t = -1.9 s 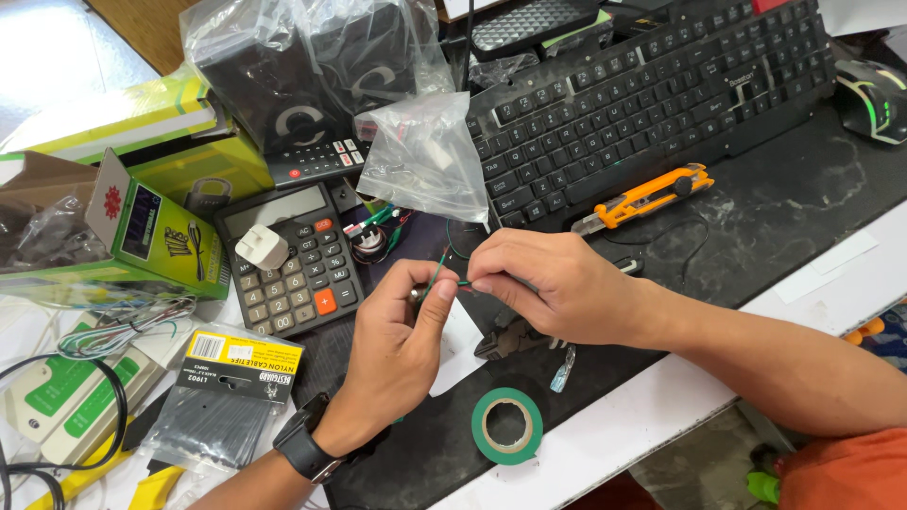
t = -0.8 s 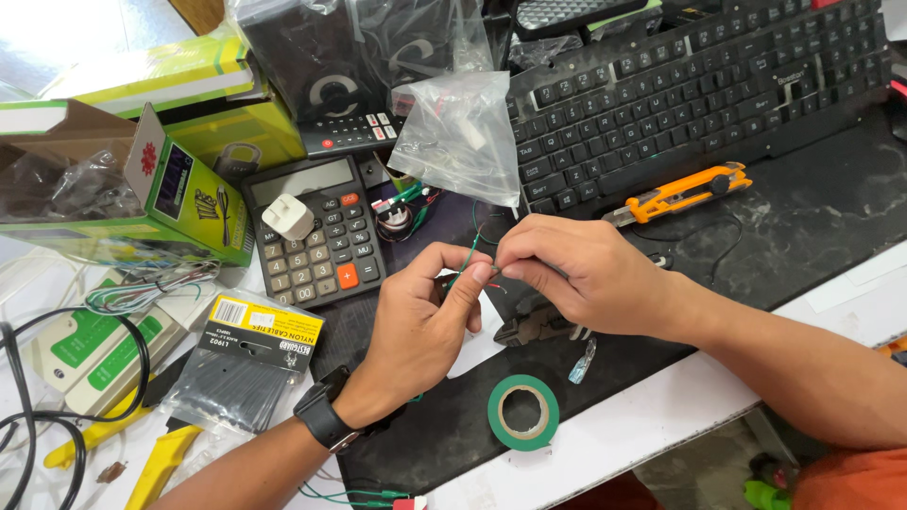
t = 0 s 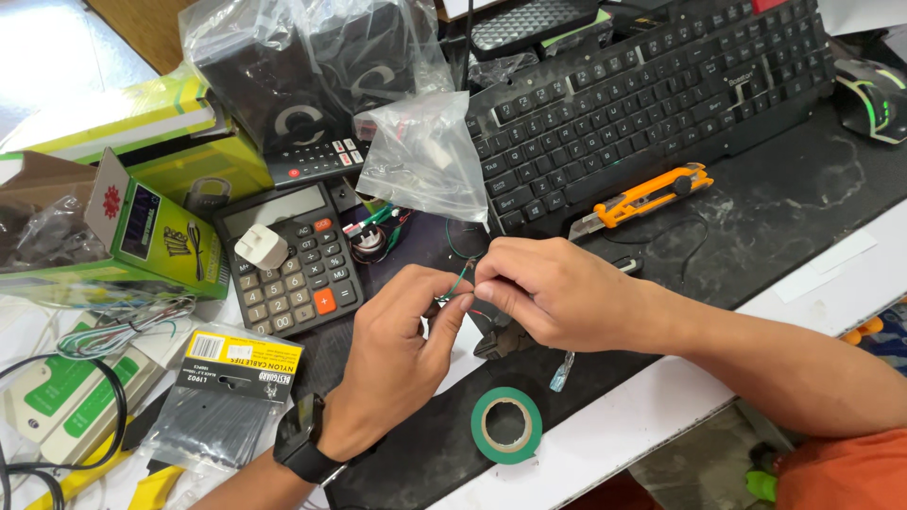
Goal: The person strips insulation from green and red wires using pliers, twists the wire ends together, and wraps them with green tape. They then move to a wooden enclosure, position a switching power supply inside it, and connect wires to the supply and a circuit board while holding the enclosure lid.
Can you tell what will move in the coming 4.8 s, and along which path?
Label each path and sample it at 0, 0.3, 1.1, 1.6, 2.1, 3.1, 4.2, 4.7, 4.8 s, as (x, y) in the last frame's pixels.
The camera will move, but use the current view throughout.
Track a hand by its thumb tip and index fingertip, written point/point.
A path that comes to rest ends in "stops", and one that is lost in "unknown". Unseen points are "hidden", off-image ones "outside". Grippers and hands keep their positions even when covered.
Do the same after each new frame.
thin green and red wires: (459, 282) (467, 290) (460, 286) (457, 289) (474, 310) (464, 303) (452, 291) stops
left hand: (468, 300)/(463, 286) (473, 308)/(465, 291) (467, 300)/(466, 293) (470, 302)/(471, 297) (473, 320)/(469, 307) (467, 314)/(460, 304) (453, 297)/(451, 292) (457, 306)/(457, 304) (458, 305)/(458, 304)
right hand: (483, 295)/(490, 292) (487, 294)/(495, 305) (485, 292)/(486, 289) (504, 287)/(486, 276) (488, 303)/(491, 310) (483, 305)/(484, 315) (477, 305)/(470, 275) (488, 301)/(470, 285) (487, 305)/(473, 287)

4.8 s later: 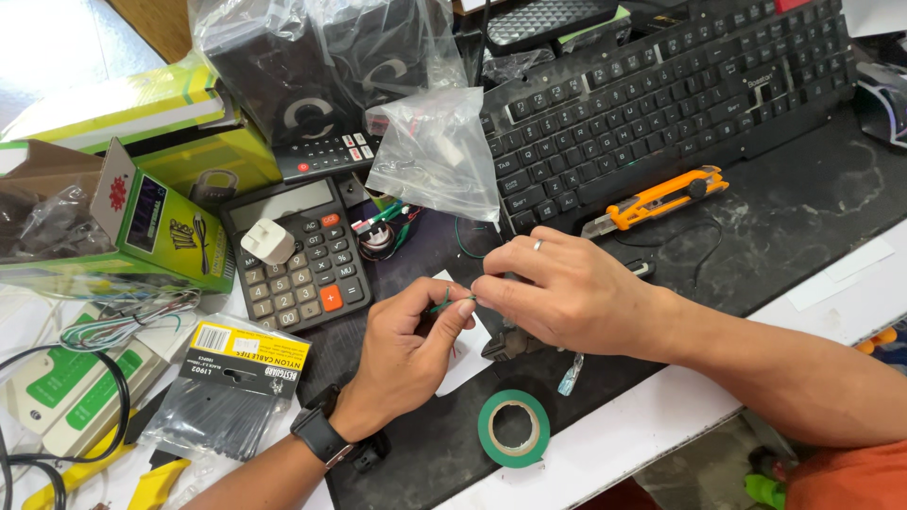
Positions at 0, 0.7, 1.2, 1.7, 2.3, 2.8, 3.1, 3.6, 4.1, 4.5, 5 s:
thin green and red wires: (459, 297) (455, 300) (464, 308) (458, 299) (464, 320) (458, 301) (461, 307) (464, 313) (461, 297) (472, 313) (465, 294)
right hand: (498, 307)/(485, 289) (509, 309)/(486, 296) (489, 312)/(493, 308) (495, 308)/(485, 292) (485, 315)/(488, 326) (489, 306)/(488, 294) (486, 304)/(490, 310) (490, 308)/(497, 314) (485, 306)/(481, 290) (485, 297)/(494, 319) (495, 295)/(498, 290)

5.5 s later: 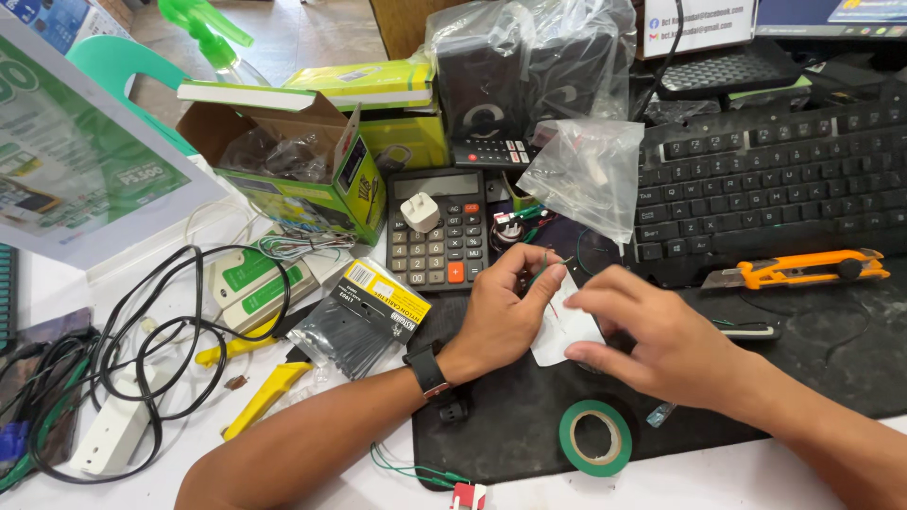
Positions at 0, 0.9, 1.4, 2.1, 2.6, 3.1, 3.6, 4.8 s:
thin green and red wires: (554, 265) (533, 245) (541, 254) (546, 272) (565, 268) (553, 278) stops
left hand: (561, 272)/(558, 264) (545, 256)/(532, 249) (548, 262)/(541, 253) (551, 274)/(555, 265) (565, 285)/(568, 263) (564, 284)/(568, 286) (562, 286)/(565, 285) (557, 283)/(556, 284)
right hand: (579, 354)/(573, 310) (568, 335)/(570, 297) (557, 330)/(551, 301) (586, 286)/(558, 279) (587, 278)/(581, 272) (669, 286)/(656, 256) (728, 287)/(744, 249) (649, 275)/(643, 241)

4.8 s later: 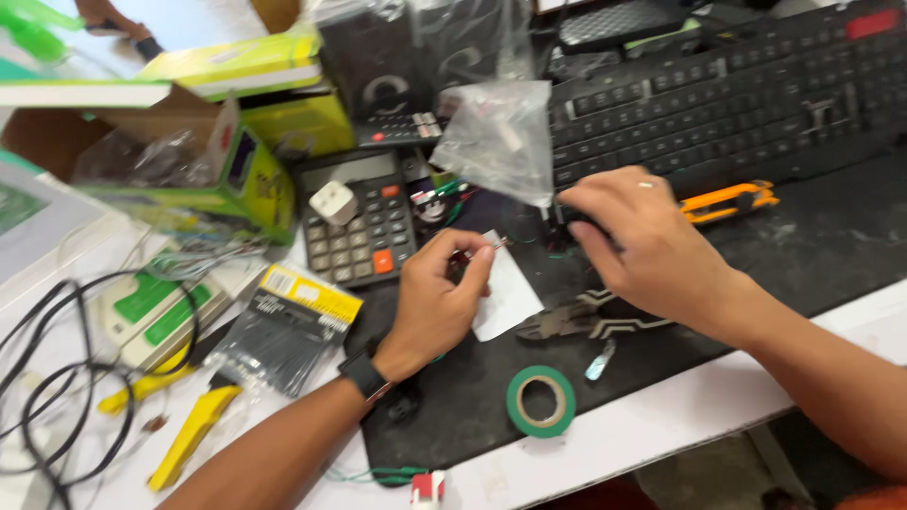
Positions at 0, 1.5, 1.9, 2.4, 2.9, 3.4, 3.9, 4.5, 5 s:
thin green and red wires: (485, 248) (483, 253) (482, 251) (478, 234) (392, 257) (371, 270) (370, 268) (371, 276) (378, 295)
left hand: (489, 252)/(489, 253) (494, 256)/(496, 255) (489, 251)/(490, 252) (479, 234)/(481, 232) (383, 252)/(385, 244) (370, 276)/(376, 264) (374, 278)/(376, 257) (379, 286)/(374, 262) (366, 311)/(356, 301)
right hand: (573, 231)/(563, 198) outside (578, 244)/(578, 222) (498, 259)/(493, 244) (411, 271)/(393, 264) (386, 271)/(376, 256) (389, 272)/(385, 256) (388, 274)/(384, 262) (422, 275)/(421, 284)

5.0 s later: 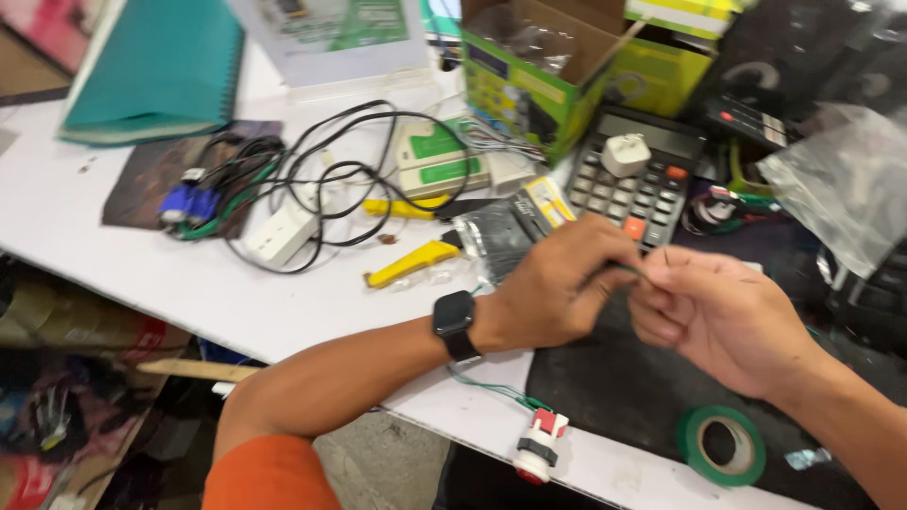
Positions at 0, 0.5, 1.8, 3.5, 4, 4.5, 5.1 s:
thin green and red wires: (628, 269) (614, 253) (615, 254) (710, 188) hidden hidden hidden
red and white push button switch: (539, 446) (539, 446) (539, 446) (543, 441) (643, 354) (737, 273) (733, 273)
coiled cable bundle with blue VGA plugs: (222, 186) (222, 186) (222, 186) (222, 186) (222, 186) (232, 169) (243, 175)
left hand: (624, 276)/(629, 262) (621, 262)/(621, 248) (616, 260)/(612, 248) (639, 293)/(662, 214) (337, 176)/(325, 144) (249, 189)/(206, 138) (243, 199)/(201, 156)
right hand: (670, 278)/(658, 285) (664, 279)/(647, 256) (646, 291)/(650, 247) (741, 198)/(726, 201) unknown

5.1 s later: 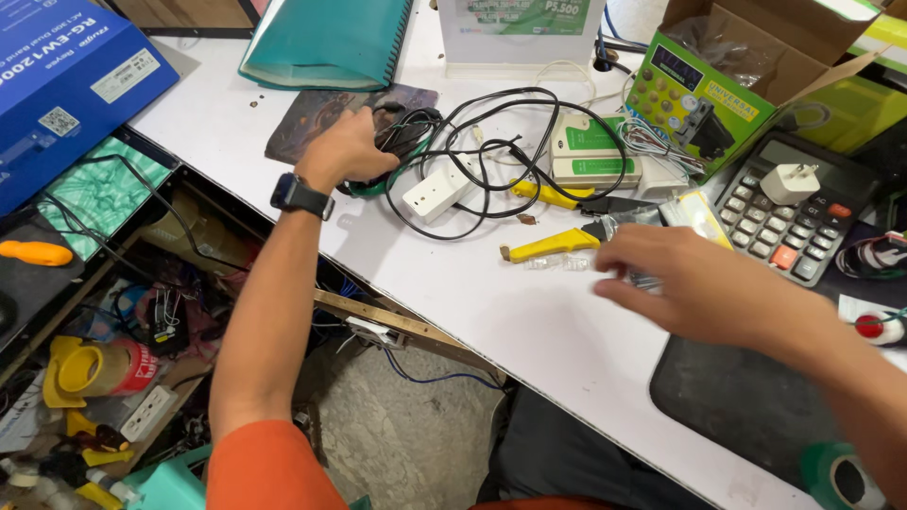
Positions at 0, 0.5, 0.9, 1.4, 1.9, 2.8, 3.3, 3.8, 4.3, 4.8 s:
coiled cable bundle with blue VGA plugs: (397, 142) (407, 142) (374, 94) (622, 169) (863, 421) (852, 396) (829, 384) (894, 383) outside outside
left hand: (393, 163)/(362, 118) (411, 180)/(374, 104) (385, 136)/(332, 65) (585, 227)/(593, 154) (867, 427)/(899, 412) (790, 358)/(825, 313) (763, 345)/(797, 326) (797, 337)/(819, 306) (490, 405)/(466, 369) (64, 361)/(61, 339)
right hand: (593, 295)/(598, 268) (518, 300)/(509, 266) (561, 290)/(556, 257) (652, 278)/(678, 202) (883, 424)/outside (843, 429)/(867, 366) (827, 404)/(841, 368) outside (660, 383)/(628, 295) (313, 263)/(322, 221)

